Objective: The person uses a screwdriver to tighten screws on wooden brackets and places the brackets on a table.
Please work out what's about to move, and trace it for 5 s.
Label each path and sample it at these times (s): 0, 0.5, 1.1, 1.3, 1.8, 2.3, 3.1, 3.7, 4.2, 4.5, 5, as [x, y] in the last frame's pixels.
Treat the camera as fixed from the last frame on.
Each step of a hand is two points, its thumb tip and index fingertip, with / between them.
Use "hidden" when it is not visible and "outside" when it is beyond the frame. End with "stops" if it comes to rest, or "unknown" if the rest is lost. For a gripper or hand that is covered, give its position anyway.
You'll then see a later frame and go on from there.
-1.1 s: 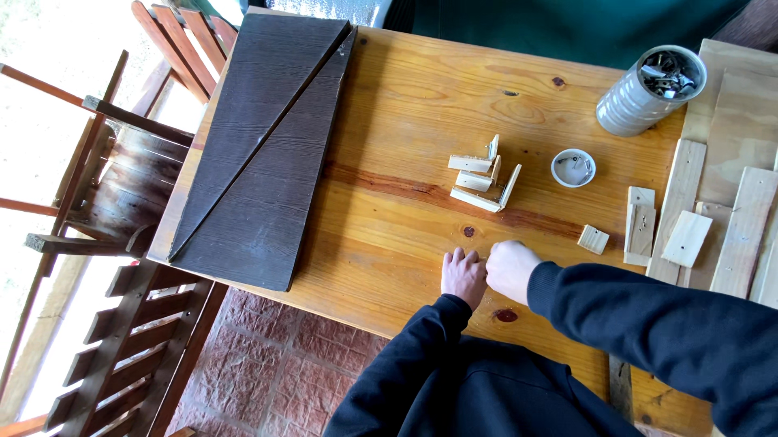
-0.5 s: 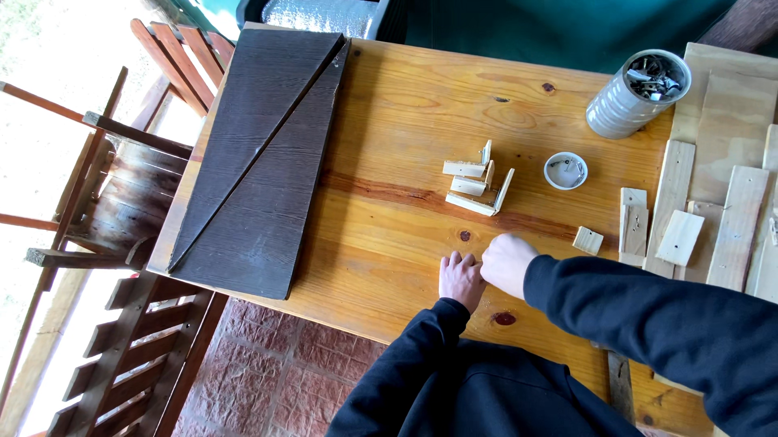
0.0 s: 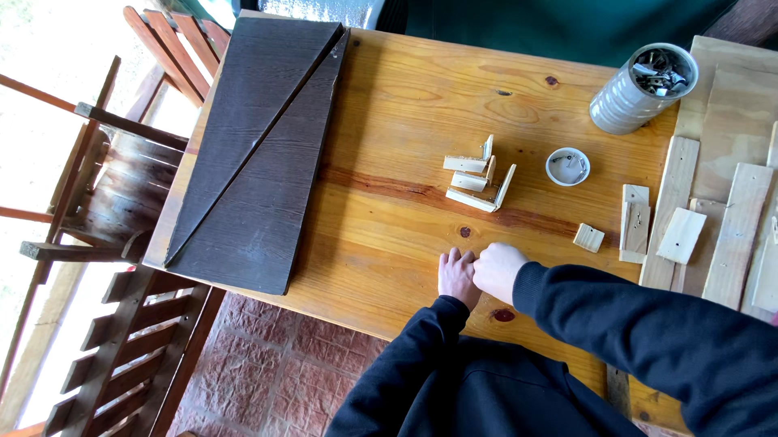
left hand: [479, 274]/[477, 272] [484, 277]/[480, 269] [480, 275]/[475, 271] [481, 276]/[476, 270] [481, 275]/[476, 269] [479, 274]/[477, 270] [467, 290]/[461, 258] [465, 281]/[466, 272] stops
right hand: [490, 274]/[492, 281] [507, 258]/[501, 251] [489, 264]/[491, 270] [488, 258]/[486, 264] [489, 258]/[486, 260] [482, 262]/[483, 268] [483, 262]/[482, 261] [494, 276]/[504, 277] [479, 272]/[486, 274] [477, 264]/[483, 269] [472, 284]/[479, 282]

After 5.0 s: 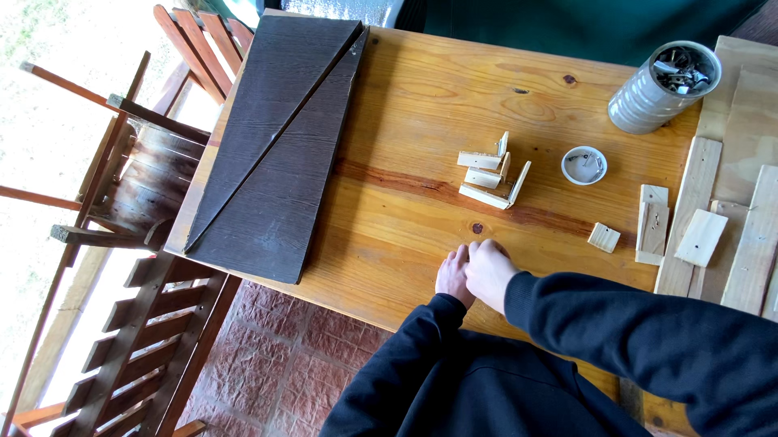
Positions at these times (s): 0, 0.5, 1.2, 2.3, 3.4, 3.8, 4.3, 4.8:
screwdriver with green and black handle: hidden hidden hidden [561, 288] [533, 296] stops
small L-shaped wooden bracket: hidden hidden [476, 267] [480, 265] [481, 161] [462, 136] [465, 143] [474, 139]
left hand: [477, 272]/[472, 270] [476, 273]/[475, 271] [480, 271]/[476, 272] [474, 280]/[472, 271] [437, 251]/[447, 241] [358, 286]/[365, 275] [360, 279]/[375, 293] [442, 286]/[441, 252]
right hand: [484, 279]/[491, 277] [489, 271]/[489, 277] [503, 273]/[505, 281] [572, 306]/[575, 302] [490, 165]/[491, 158] [469, 130]/[463, 131] [464, 127]/[473, 134] [563, 262]/[531, 289]

